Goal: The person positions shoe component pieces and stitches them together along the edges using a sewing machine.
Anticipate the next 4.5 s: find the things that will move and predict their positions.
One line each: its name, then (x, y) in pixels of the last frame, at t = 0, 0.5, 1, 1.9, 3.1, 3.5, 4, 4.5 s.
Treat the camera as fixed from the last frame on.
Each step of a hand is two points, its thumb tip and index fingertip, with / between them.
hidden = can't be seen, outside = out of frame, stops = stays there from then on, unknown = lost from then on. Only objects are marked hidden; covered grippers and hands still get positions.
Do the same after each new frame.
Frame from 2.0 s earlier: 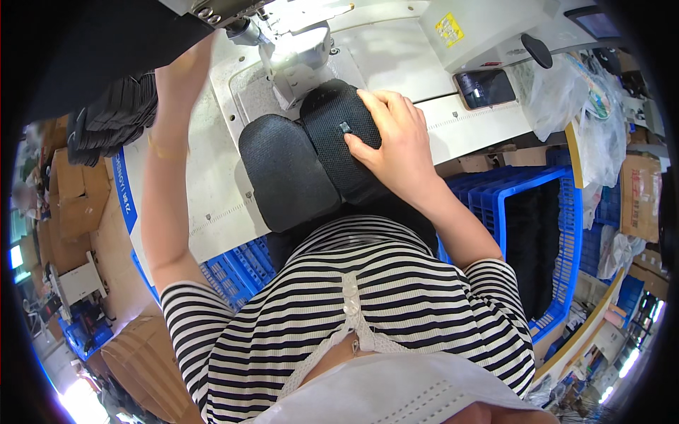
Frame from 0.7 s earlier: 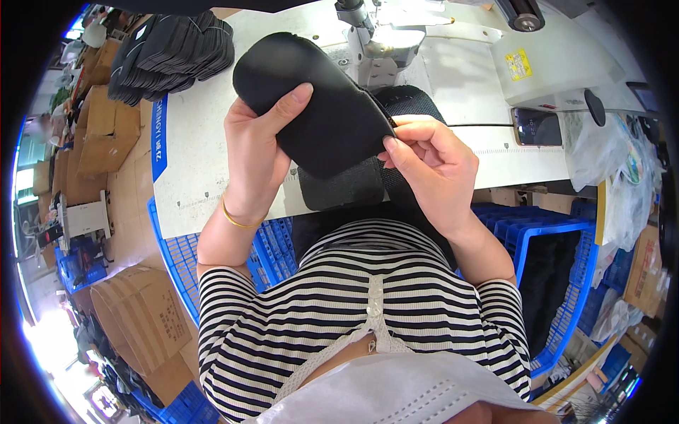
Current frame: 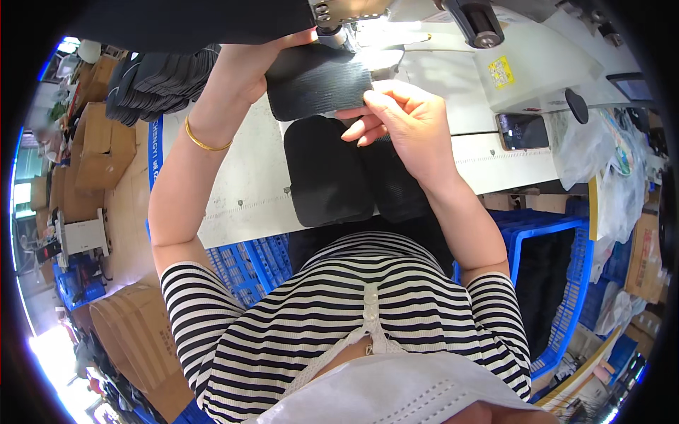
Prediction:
black rounded shoe piece: (318, 81) (332, 86) (316, 66) (296, 44) (291, 74) (313, 96) (313, 90) (276, 63)
left hand: (289, 35)/(288, 26) (340, 111)/(332, 73) (314, 110)/(342, 91) (326, 85)/(333, 64) (328, 112)/(349, 82) (326, 150)/(347, 127) (337, 132)/(358, 116) (330, 101)/(340, 82)
right hand: (369, 92)/(355, 102) (362, 101)/(349, 89) (353, 125)/(330, 93) (333, 109)/(326, 59) (350, 119)/(331, 103) (365, 131)/(343, 134) (379, 121)/(361, 135) (366, 84)/(347, 101)

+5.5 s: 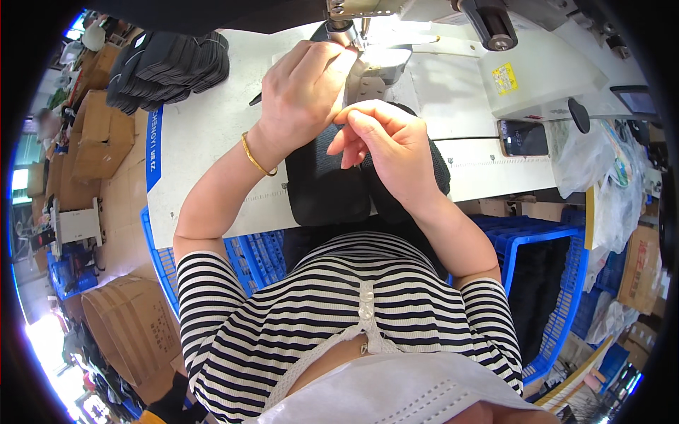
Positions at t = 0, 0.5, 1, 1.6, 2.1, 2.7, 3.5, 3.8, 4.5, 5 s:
black rounded shoe piece: (318, 36) (312, 63) (330, 77) (321, 57) (339, 90) hidden hidden hidden hidden hidden
black rounded shoe piece: (326, 180) (326, 180) (326, 180) (326, 180) (326, 180) (326, 180) (334, 172) (301, 168) (304, 126) (319, 77)
black mesh shoe piece: (386, 191) (386, 191) (386, 191) (386, 191) (386, 191) (386, 191) (399, 153) (410, 108) hidden hidden
left hand: (341, 68)/(349, 52) (286, 75)/(311, 49) (322, 100)/(357, 77) (341, 107)/(360, 82) (347, 114)/(339, 70) (285, 54)/(285, 31) (335, 158)/(321, 112) (303, 121)/(301, 102) (293, 100)/(283, 82) (320, 37)/(318, 25)
right hand: (355, 115)/(337, 125) (356, 99)/(339, 103) (341, 103)/(323, 104) (368, 95)/(351, 95) (374, 101)/(365, 83) (431, 186)/(430, 133) (414, 153)/(430, 131) (441, 125)/(431, 109) (383, 149)/(381, 144) (383, 94)/(366, 99)

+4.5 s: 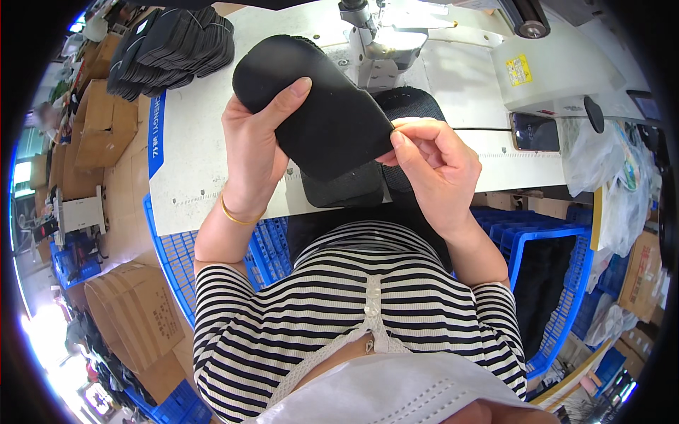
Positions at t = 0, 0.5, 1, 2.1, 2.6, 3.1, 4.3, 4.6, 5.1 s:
black rounded shoe piece: (316, 110) (335, 62) (333, 54) (335, 23) (323, 12) (328, 12) (334, 70) (341, 73) (300, 38)
left hand: (301, 84)/(290, 65) (331, 19)/(328, 7) (300, 14)/(293, 10) (330, 79)/(358, 57) (345, 66)/(360, 44) (345, 60)/(360, 41) (336, 129)/(361, 111) (358, 130)/(373, 115) (351, 88)/(366, 68)
right hand: (395, 138)/(394, 132) (397, 80)/(378, 85) (384, 71)/(370, 78) (356, 99)/(346, 55) (353, 90)/(348, 44) (362, 90)/(353, 51) (379, 121)/(360, 130) (386, 117)/(374, 129) (389, 72)/(371, 89)

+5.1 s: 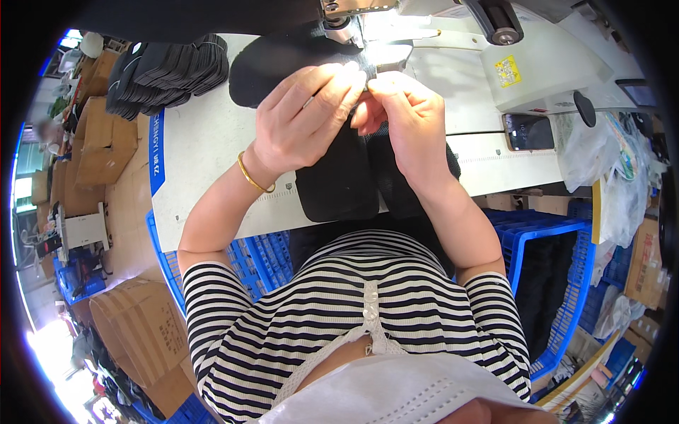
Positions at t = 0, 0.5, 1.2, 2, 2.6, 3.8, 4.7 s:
black rounded shoe piece: (284, 61) (255, 56) (324, 59) (319, 72) (313, 49) hidden hidden
black rounded shoe piece: (336, 182) (336, 182) (336, 182) (336, 182) (336, 182) (332, 166) (311, 105)
black mesh shoe piece: (393, 178) (393, 178) (393, 178) (393, 178) (393, 178) (420, 126) hidden
left hand: (340, 102)/(353, 82) (334, 70)/(342, 51) (303, 72)/(323, 44) (338, 123)/(362, 95) (343, 100)/(349, 80) (332, 155)/(299, 103) (302, 80)/(294, 60)
right hand: (375, 84)/(359, 102) (377, 95)/(359, 104) (370, 110)/(355, 118) (364, 115)/(352, 105) (363, 98)/(344, 93) (434, 142)/(462, 117) (380, 139)/(378, 128)

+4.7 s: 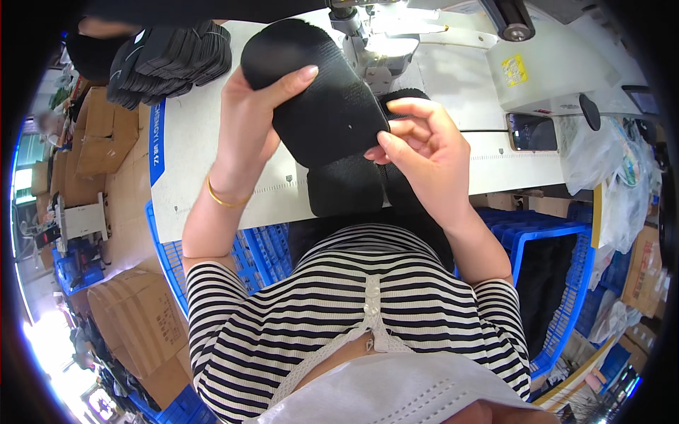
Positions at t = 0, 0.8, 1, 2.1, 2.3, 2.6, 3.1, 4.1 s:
black rounded shoe piece: (316, 95) (324, 63) (325, 66) (329, 47) (325, 43) (317, 33) (301, 23) (335, 51)
left hand: (307, 70)/(300, 49) (311, 25)/(303, 10) (313, 38)/(303, 14) (328, 104)/(351, 72) (327, 101)/(354, 74) (329, 88)/(356, 65) (336, 70)/(351, 46) (320, 62)/(343, 38)
right hand: (386, 133)/(383, 122) (376, 81)/(359, 83) (375, 81)/(358, 82) (367, 109)/(342, 76) (361, 111)/(338, 73) (356, 106)/(335, 62) (348, 96)/(335, 48) (341, 94)/(327, 70)

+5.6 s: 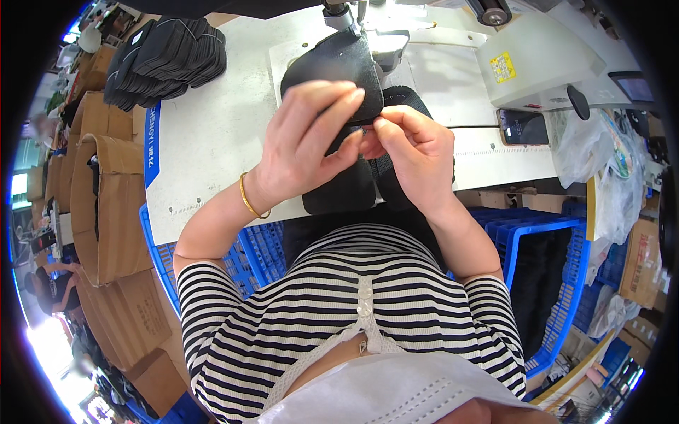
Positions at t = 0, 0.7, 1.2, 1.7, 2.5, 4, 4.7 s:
black rounded shoe piece: (335, 74) (326, 77) (326, 80) (316, 70) (268, 44) (311, 48) (307, 33)
left hand: (349, 127)/(357, 90) (342, 128)/(364, 105) (349, 132)/(362, 119) (337, 110)/(354, 99) (336, 64)/(342, 48) (318, 89)/(348, 63) (342, 76)/(357, 54)
right hand: (377, 121)/(362, 124) (381, 120)/(362, 122) (374, 120)/(364, 129) (367, 109)/(354, 119) (369, 73)/(352, 81) (346, 98)/(348, 113) (363, 83)/(349, 80)

